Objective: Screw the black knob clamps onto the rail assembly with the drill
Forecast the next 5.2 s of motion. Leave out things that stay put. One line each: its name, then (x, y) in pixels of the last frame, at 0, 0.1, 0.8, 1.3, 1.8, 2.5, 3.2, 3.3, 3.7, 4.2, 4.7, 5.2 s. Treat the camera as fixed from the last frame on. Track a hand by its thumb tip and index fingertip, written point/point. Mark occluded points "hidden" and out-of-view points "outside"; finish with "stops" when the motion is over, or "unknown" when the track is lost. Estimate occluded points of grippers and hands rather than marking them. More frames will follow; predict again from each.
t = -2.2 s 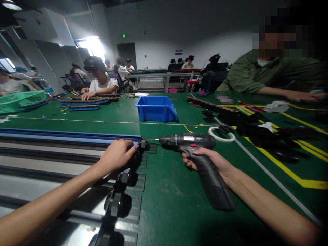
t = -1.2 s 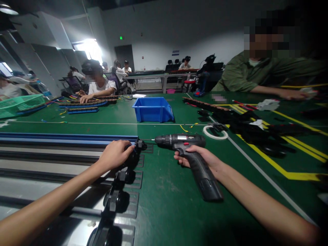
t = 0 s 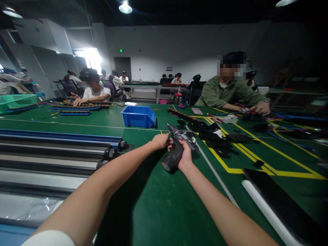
black cordless drill: (179, 145) (179, 145) (160, 152) (153, 158) (153, 159) (156, 157) (165, 158) (164, 158) (163, 158) stops
black drill battery pack: (169, 165) (169, 165) (166, 189) (167, 200) (169, 202) (168, 198) (180, 193) (180, 193) (179, 192) stops
left hand: (171, 143)/(169, 139) (170, 144)/(170, 140) (103, 141)/(106, 139) (102, 146)/(106, 142) (103, 148)/(107, 145) (102, 146)/(103, 134) (116, 146)/(115, 147) stops
right hand: (178, 141)/(175, 138) (178, 140)/(175, 138) (160, 150)/(154, 152) (152, 157)/(147, 161) (152, 158)/(146, 161) (155, 155)/(147, 158) (162, 155)/(157, 155) (162, 155)/(157, 155) (161, 155)/(155, 154) (159, 154)/(155, 155) stops

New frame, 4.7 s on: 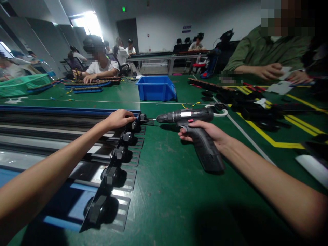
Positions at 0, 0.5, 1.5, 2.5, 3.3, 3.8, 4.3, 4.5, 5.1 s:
black cordless drill: (194, 126) (194, 126) (193, 126) (199, 128) (261, 176) (261, 154) (284, 161) (290, 161) (286, 171)
black drill battery pack: (213, 164) (213, 164) (212, 166) (216, 169) outside (246, 217) (253, 226) (254, 227) (257, 235)
left hand: (136, 118)/(134, 121) (136, 118)/(134, 121) (136, 119)/(135, 120) (136, 116)/(135, 120) outside/(261, 231) (283, 240)/(247, 205) (281, 243)/(227, 181) (281, 242)/(227, 182) (276, 241)/(225, 179)
right hand: (188, 125)/(183, 125) (187, 127)/(184, 126) (186, 126)/(185, 127) (193, 129)/(189, 127) (267, 166)/(237, 168) (297, 166)/(238, 168) (277, 187)/(249, 178) (284, 192)/(250, 178) (292, 208)/(258, 188)

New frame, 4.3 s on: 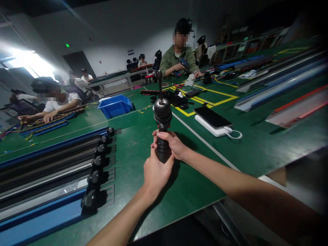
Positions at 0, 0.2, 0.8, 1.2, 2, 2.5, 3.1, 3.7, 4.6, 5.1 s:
black cordless drill: (163, 123) (163, 122) (163, 127) (163, 127) (163, 122) (169, 121) (168, 123) (168, 123) (168, 124) (178, 117)
black drill battery pack: (163, 154) (164, 154) (163, 156) (163, 156) (160, 154) (156, 150) (157, 151) (158, 152) (156, 152) (158, 149)
left hand: (173, 154)/(159, 143) (173, 154)/(159, 144) (173, 155)/(157, 143) (172, 156)/(156, 142) (171, 155)/(159, 146) (163, 147)/(161, 141) (163, 148)/(166, 150) (165, 149)/(167, 155) (160, 147)/(159, 150) (158, 147)/(157, 150)
right hand: (157, 133)/(154, 135) (158, 134)/(154, 135) (158, 137)/(155, 137) (158, 138)/(154, 137) (160, 129)/(156, 133) (168, 120)/(159, 126) (165, 121)/(160, 125) (164, 123)/(161, 126) (163, 124)/(160, 127) (174, 117)/(172, 118)

